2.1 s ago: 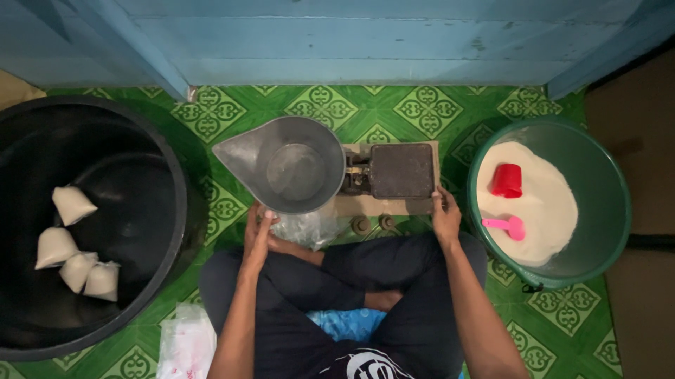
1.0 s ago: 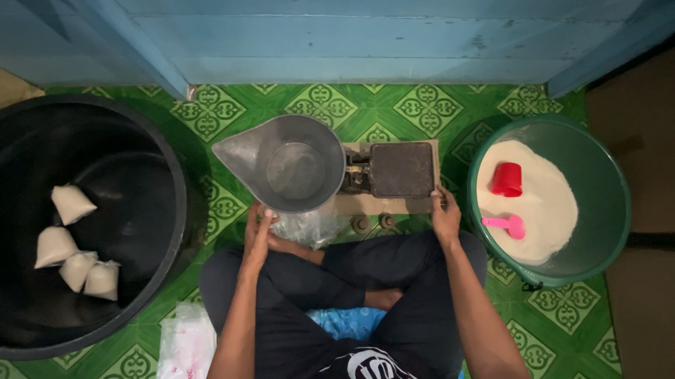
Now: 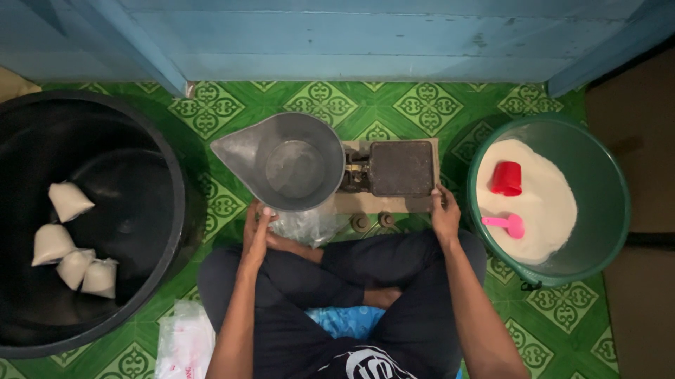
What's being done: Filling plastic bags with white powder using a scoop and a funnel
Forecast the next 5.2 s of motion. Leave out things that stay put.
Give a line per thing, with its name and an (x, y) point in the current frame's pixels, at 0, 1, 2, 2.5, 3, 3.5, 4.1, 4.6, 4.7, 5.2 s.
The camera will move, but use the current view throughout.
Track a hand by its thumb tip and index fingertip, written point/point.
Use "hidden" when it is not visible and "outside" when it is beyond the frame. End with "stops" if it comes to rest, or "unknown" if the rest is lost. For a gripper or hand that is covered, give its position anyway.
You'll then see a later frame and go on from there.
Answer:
small brass scale weight: (386, 219) (386, 219) (386, 219) (381, 219) (375, 219) (387, 217) (399, 206) (411, 164) stops
left hand: (268, 209)/(260, 196) (266, 208)/(258, 196) (242, 275)/(216, 258) (242, 271)/(216, 255) stops
right hand: (435, 189)/(437, 184) (435, 190)/(437, 184) (396, 231)/(397, 220) (365, 229)/(362, 214) (371, 228)/(369, 211) (391, 224)/(397, 216) (392, 219)/(391, 212) (412, 171)/(409, 160) (411, 169)/(410, 157) (409, 166)/(408, 156)

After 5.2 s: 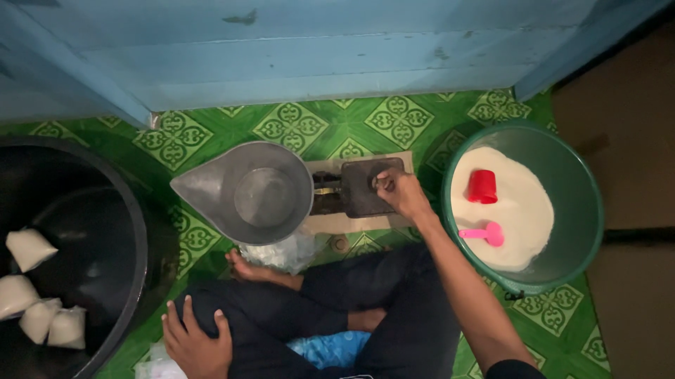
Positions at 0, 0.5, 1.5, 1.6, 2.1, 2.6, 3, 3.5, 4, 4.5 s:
clear plastic bag: hidden hidden hidden hidden hidden hidden (266, 257) (305, 266) (353, 266) (392, 268)
left hand: (216, 313)/(187, 300) (215, 314)/(186, 299) (215, 318)/(185, 302) (213, 318)/(185, 303) (212, 321)/(180, 305) (210, 321)/(180, 305) (211, 320)/(180, 305) (213, 320)/(182, 306) (313, 302)/(316, 283) (345, 300)/(318, 266)
right hand: (382, 188)/(380, 178) (381, 190)/(379, 178) (329, 253)/(326, 247) (317, 260)/(315, 254) (297, 254)/(296, 249) (297, 256)/(295, 251) (288, 272)/(285, 267) (339, 258)/(350, 269) (395, 265)/(391, 262) (438, 265)/(435, 267)

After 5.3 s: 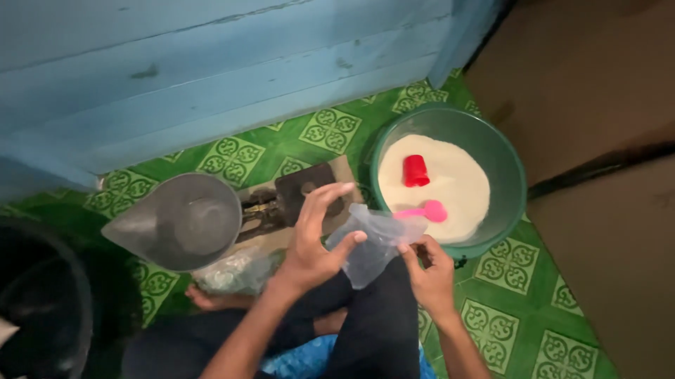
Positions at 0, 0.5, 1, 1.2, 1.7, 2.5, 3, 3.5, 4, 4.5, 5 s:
clear plastic bag: (374, 242) (375, 256) (413, 230) (431, 223) (432, 214) (445, 202) (448, 190) (405, 216) (369, 227) (363, 222) (374, 209)
left hand: (364, 232)/(351, 188) (374, 225)/(371, 223) (425, 195)/(420, 189) (437, 183)/(434, 180) (441, 180)/(440, 179) (446, 170)/(452, 168) (445, 205)/(423, 191) (405, 218)/(393, 214) (367, 217)/(359, 221) (350, 226)/(349, 213) (360, 217)/(377, 210)
right hand: (403, 245)/(402, 247) (406, 249)/(403, 235) (437, 199)/(438, 177) (448, 181)/(448, 180) (461, 176)/(458, 184) (467, 188)/(467, 180) (454, 203)/(460, 217) (398, 229)/(423, 246) (370, 248)/(384, 234) (386, 207)/(391, 203) (401, 210)/(394, 210)

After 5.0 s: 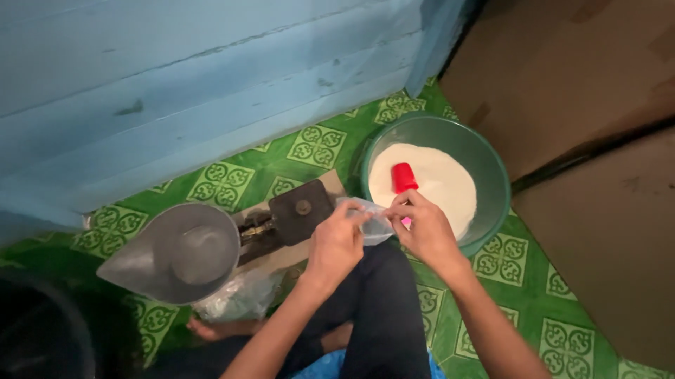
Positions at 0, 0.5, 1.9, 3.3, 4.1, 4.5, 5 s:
clear plastic bag: (369, 221) (384, 214) (394, 214) (399, 205) (386, 211) (384, 212) (388, 227)
pink plastic scoop: (406, 221) hidden (444, 212) (433, 207) (444, 208) (431, 208) (396, 215)
left hand: (357, 230)/(372, 221) (375, 225)/(381, 208) (391, 216)/(395, 199) (403, 212)/(401, 190) (408, 222)/(407, 193) (408, 224)/(409, 193) (395, 223)/(392, 190)
right hand: (395, 219)/(389, 220) (407, 219)/(401, 219) (455, 244)/(454, 233) (460, 227)/(454, 224) (478, 211)/(469, 207) (458, 208)/(453, 205) (426, 225)/(427, 225)

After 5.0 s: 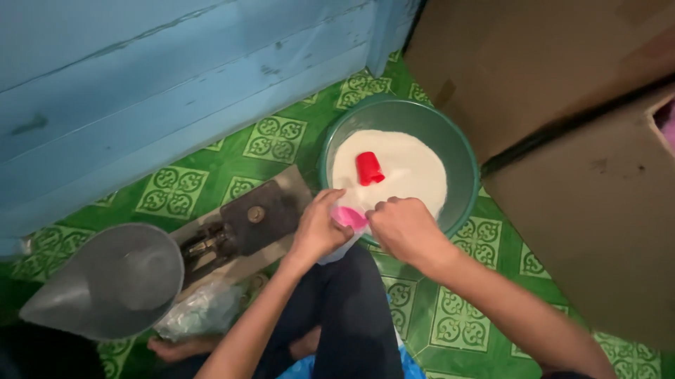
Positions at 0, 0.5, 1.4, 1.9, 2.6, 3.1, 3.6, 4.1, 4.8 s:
clear plastic bag: (342, 234) (341, 230) (359, 218) (348, 213) (357, 208) (359, 211) (357, 212) (354, 205) (350, 211)
pink plastic scoop: (351, 219) (371, 218) (397, 211) (378, 204) (412, 200) (406, 210) (385, 209) (355, 209) (418, 195)
left hand: (349, 229)/(345, 192) (349, 236)/(349, 199) (354, 236)/(354, 209) (343, 232)/(338, 200) (356, 226)/(352, 195) (363, 228)/(361, 197) (364, 230)/(363, 197) (357, 219)/(349, 190) (349, 227)/(343, 196)
right hand: (381, 230)/(382, 229) (394, 221)/(396, 213) (409, 229)/(407, 225) (393, 224)/(393, 221) (433, 222)/(430, 213) (440, 213)/(431, 208) (408, 210)/(405, 207) (379, 227)/(377, 226) (434, 217)/(435, 215)

